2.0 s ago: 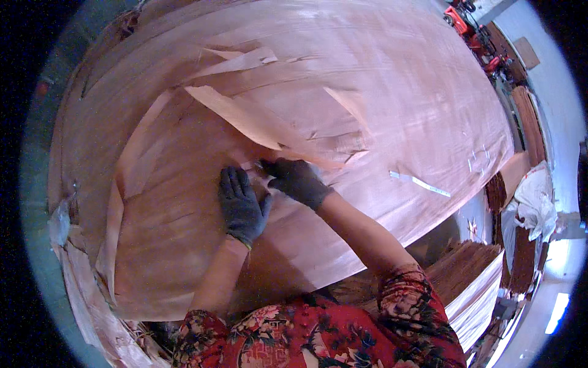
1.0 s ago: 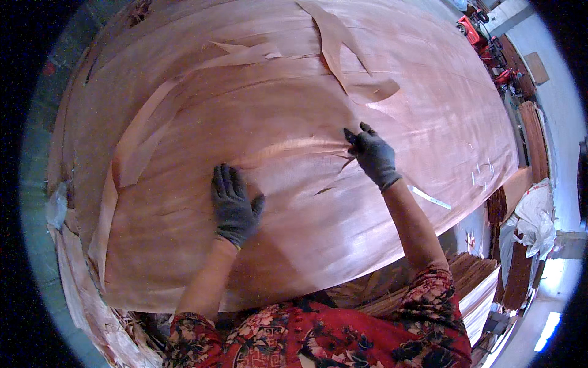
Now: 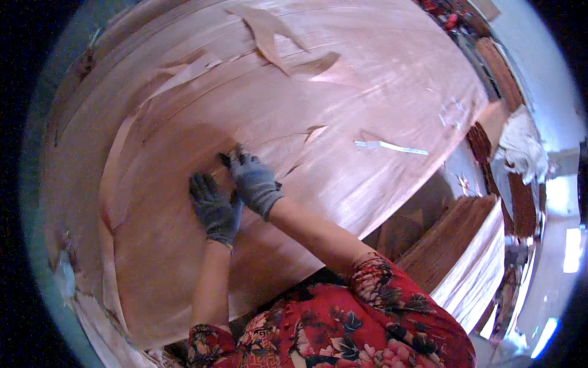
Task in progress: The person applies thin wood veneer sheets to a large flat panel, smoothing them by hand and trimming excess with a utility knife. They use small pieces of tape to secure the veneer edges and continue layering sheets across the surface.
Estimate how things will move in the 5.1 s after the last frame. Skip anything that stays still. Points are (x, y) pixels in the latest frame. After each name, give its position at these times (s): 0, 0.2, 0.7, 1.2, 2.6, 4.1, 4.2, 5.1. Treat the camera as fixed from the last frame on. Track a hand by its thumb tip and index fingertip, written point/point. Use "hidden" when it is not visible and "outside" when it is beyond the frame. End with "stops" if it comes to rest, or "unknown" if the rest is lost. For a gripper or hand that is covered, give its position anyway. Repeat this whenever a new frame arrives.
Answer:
black utility knife: (226, 160) (230, 160) (249, 172) stops
white tape strip: (390, 146) (390, 146) (390, 146) (403, 150) (307, 137) (290, 212) (284, 219) (194, 260)
left hand: (236, 190)/(206, 173) (237, 191)/(207, 175) (313, 194)/(303, 161) (341, 169)/(341, 143) (289, 149)/(284, 123) (281, 216)/(289, 205) (279, 225)/(285, 216) (188, 241)/(185, 234)
right hand: (239, 173)/(234, 155) (242, 172)/(236, 151) (368, 139)/(370, 138) (361, 158)/(366, 157) (310, 142)/(309, 150) (298, 220)/(294, 223) (289, 227)/(285, 228) (238, 263)/(239, 267)

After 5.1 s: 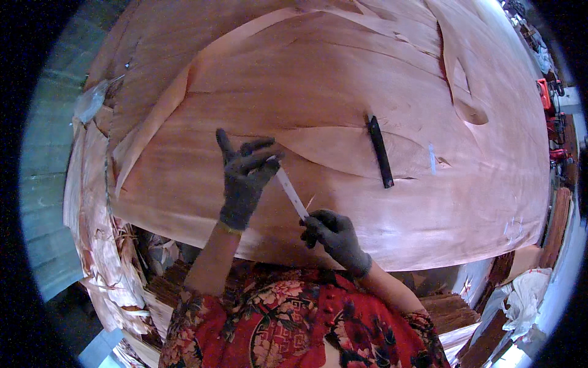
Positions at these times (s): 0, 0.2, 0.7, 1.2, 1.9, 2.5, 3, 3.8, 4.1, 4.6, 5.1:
white tape strip: (292, 193) (294, 186) (292, 186) (347, 188) (378, 225) (416, 168) (391, 147) (382, 180) (414, 176) (408, 172) (389, 181)
left hand: (276, 163)/(279, 154) (285, 128)/(278, 120) (297, 128)/(283, 93) (303, 142)/(291, 99) (359, 167)/(365, 123) (384, 172)/(387, 137) (387, 159)/(398, 128) (391, 143)/(394, 101) (407, 141)/(400, 93) (390, 188)/(410, 170) (407, 172)/(416, 135)
right hand: (308, 219)/(302, 222) (298, 198)/(292, 205) (294, 188)/(288, 197) (348, 184)/(344, 193) (356, 198)/(358, 201) (417, 165)/(410, 172) (394, 137)/(395, 153) (385, 187)/(387, 180) (415, 181)/(417, 176) (410, 176)/(414, 183) (412, 182)/(412, 186)

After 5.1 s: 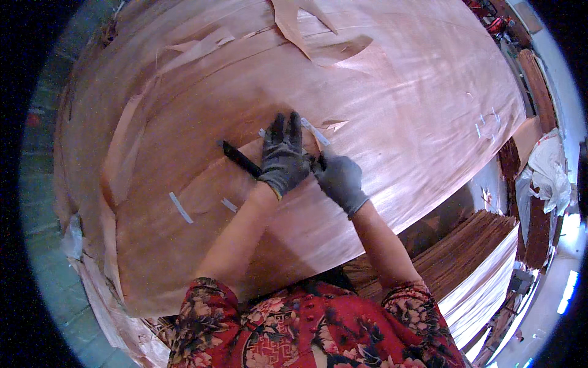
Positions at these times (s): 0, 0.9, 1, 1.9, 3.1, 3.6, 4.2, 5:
black utility knife: (243, 160) (243, 160) (243, 160) (304, 136) (317, 122) (416, 245) (423, 218) (433, 250)
large wood veneer sheet: (271, 106) (271, 106) (271, 106) (271, 106) (271, 106) (271, 106) (305, 99) (292, 121)
white tape strip: (288, 177) (256, 219) (228, 236) (187, 251) (185, 250) (192, 263) hidden hidden
left hand: (309, 154)/(292, 114) (288, 198)/(283, 167) (252, 199)/(233, 174) (197, 212)/(172, 198) (191, 217)/(170, 200) (189, 240)/(170, 238) (238, 277)/(244, 272) (282, 302)/(282, 302)
right hand: (314, 162)/(321, 163) (300, 175)/(316, 144) (281, 172)/(286, 140) (296, 105)/(293, 90) (313, 132)/(312, 107) (433, 214)/(427, 217) (433, 184)/(433, 188) (442, 223)/(443, 225)

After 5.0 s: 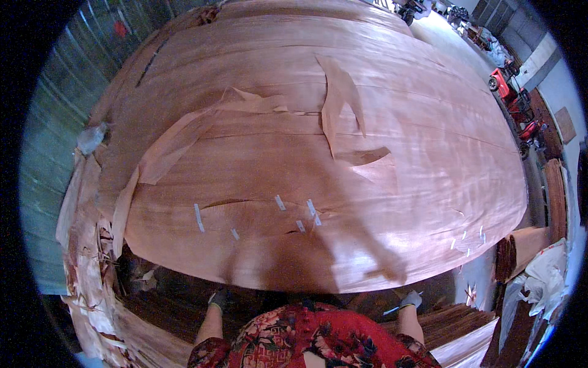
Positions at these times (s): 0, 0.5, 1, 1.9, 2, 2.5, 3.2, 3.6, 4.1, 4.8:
black utility knife: (394, 308) hidden hidden hidden hidden hidden (352, 129) (354, 123) (327, 168) (298, 129)
large wood veneer sheet: (312, 147) (301, 127) stops
forked veneer scrap: (337, 110) (337, 110) (342, 110) (320, 102) (329, 104) (266, 111) (267, 108) (267, 113) stops
long curved veneer strip: (167, 145) (167, 145) (171, 134) (168, 110) stops
white tape strip: hidden (189, 231) (174, 154) (284, 137) (284, 133) (207, 78) (259, 130) (267, 143) (268, 144) (273, 143)
left hand: (228, 291)/(228, 293) (201, 204)/(181, 186) (189, 143)/(171, 119) (318, 124)/(316, 123) (316, 129)/(319, 126) (236, 93)/(252, 91) (281, 117)/(279, 86) (287, 128)/(283, 107) (284, 129)/(280, 106) (286, 124)/(279, 106)
right hand: (411, 285)/(412, 288) (355, 180)/(370, 164) (357, 160)/(361, 163) (323, 193)/(320, 183) (316, 196)/(314, 182) (316, 111)/(321, 81) (323, 119)/(326, 121) (328, 112)/(331, 107) (326, 135)/(315, 147) (300, 130)/(304, 129)

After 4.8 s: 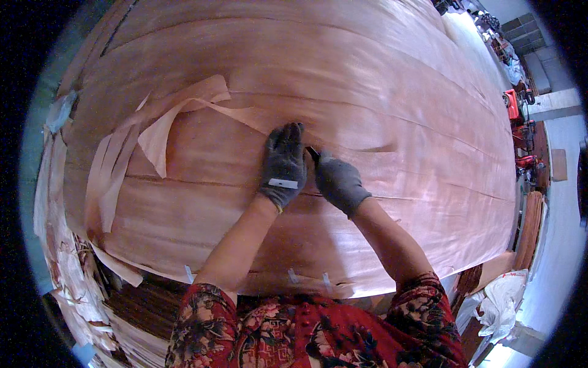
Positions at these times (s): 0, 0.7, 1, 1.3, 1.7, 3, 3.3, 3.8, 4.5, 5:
black utility knife: (314, 155) (371, 171) (404, 167) (373, 155) (341, 140) (388, 182) (387, 157) (378, 200) (385, 152) (387, 160)
forked veneer scrap: (266, 133) (266, 133) (266, 133) (266, 133) (266, 133) (266, 133) (266, 133) (307, 143) (303, 147) (305, 153)
white tape strip: (283, 184) (272, 178) (273, 178) (282, 178) stops
left hand: (303, 154)/(298, 126) (310, 162)/(282, 117) (311, 162)/(283, 117) (317, 162)/(287, 117) (319, 163)/(287, 117) (317, 157)/(287, 115) stops
right hand: (321, 166)/(325, 162) (359, 174)/(348, 168) (394, 169)/(389, 166) (360, 157)/(356, 151) (324, 147)/(326, 145) (390, 188)/(388, 176) (382, 167)/(385, 149) (379, 207)/(377, 208) (376, 161)/(380, 158) (370, 176)/(394, 157)

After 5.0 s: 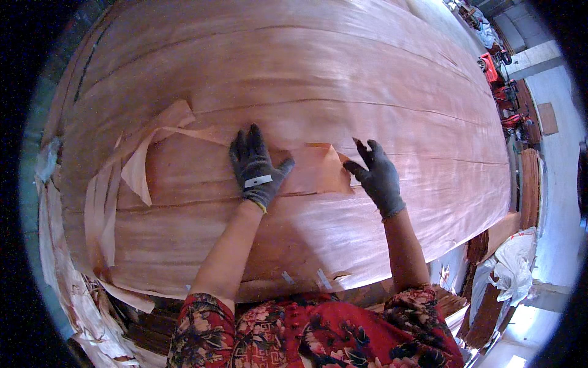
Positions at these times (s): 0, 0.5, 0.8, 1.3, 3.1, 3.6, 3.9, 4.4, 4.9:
black utility knife: (360, 147) (324, 194) (291, 224) (373, 131) (377, 140) (377, 140) (377, 140) (377, 140) (384, 147)
forked veneer scrap: (276, 156) (276, 146) (272, 158) (258, 154) (227, 171) stops
white tape strip: (258, 181) (258, 181) (261, 178) (260, 180) (282, 176) (349, 160) (338, 154) stops
left hand: (288, 159)/(254, 126) (287, 158)/(255, 125) (283, 159)/(276, 129) (287, 157)/(282, 137) (264, 137)/(280, 123) (307, 160)/(296, 129) stops
right hand: (345, 167)/(367, 143) (322, 201)/(321, 193) (299, 220)/(295, 219) (351, 139)/(357, 129) (287, 177)/(277, 162) (351, 159)/(351, 160) (337, 155)/(342, 153) (347, 146)/(368, 136) (355, 121)/(369, 110)

